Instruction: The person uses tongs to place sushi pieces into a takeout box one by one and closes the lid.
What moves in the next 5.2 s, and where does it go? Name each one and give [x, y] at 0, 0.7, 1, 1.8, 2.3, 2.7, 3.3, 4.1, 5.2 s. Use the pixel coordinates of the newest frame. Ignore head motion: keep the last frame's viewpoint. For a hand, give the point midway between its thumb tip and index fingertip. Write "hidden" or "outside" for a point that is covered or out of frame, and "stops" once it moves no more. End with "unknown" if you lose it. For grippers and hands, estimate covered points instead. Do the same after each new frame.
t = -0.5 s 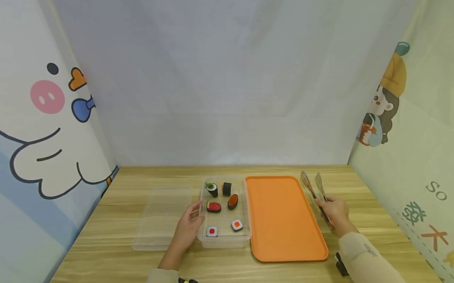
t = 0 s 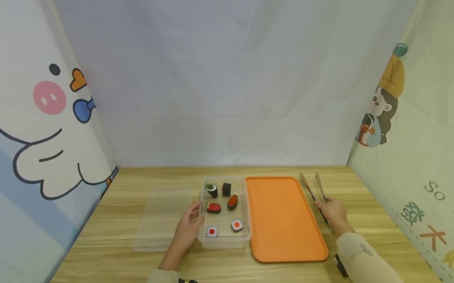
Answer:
clear plastic lid: [164, 219] [164, 219] [164, 219] [164, 219] [164, 219] [165, 219] [165, 219] [159, 214] [163, 193]
left hand: [203, 204] [201, 204] [196, 202] [157, 202] [150, 206] [148, 207] [149, 210] [141, 208] [140, 196]

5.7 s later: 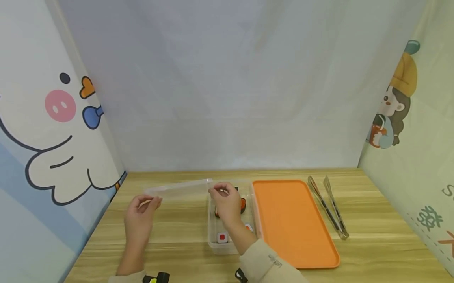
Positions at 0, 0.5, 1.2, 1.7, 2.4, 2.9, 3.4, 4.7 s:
clear plastic lid: [179, 189] [195, 191] [210, 201] [231, 206] [233, 210] stops
left hand: [159, 195] [168, 194] [185, 193] [212, 204] [217, 212] [219, 213] [220, 214] [215, 196]
right hand: [209, 185] [221, 182] [233, 184] [247, 200] [249, 208] [247, 209] [244, 210] [244, 190]

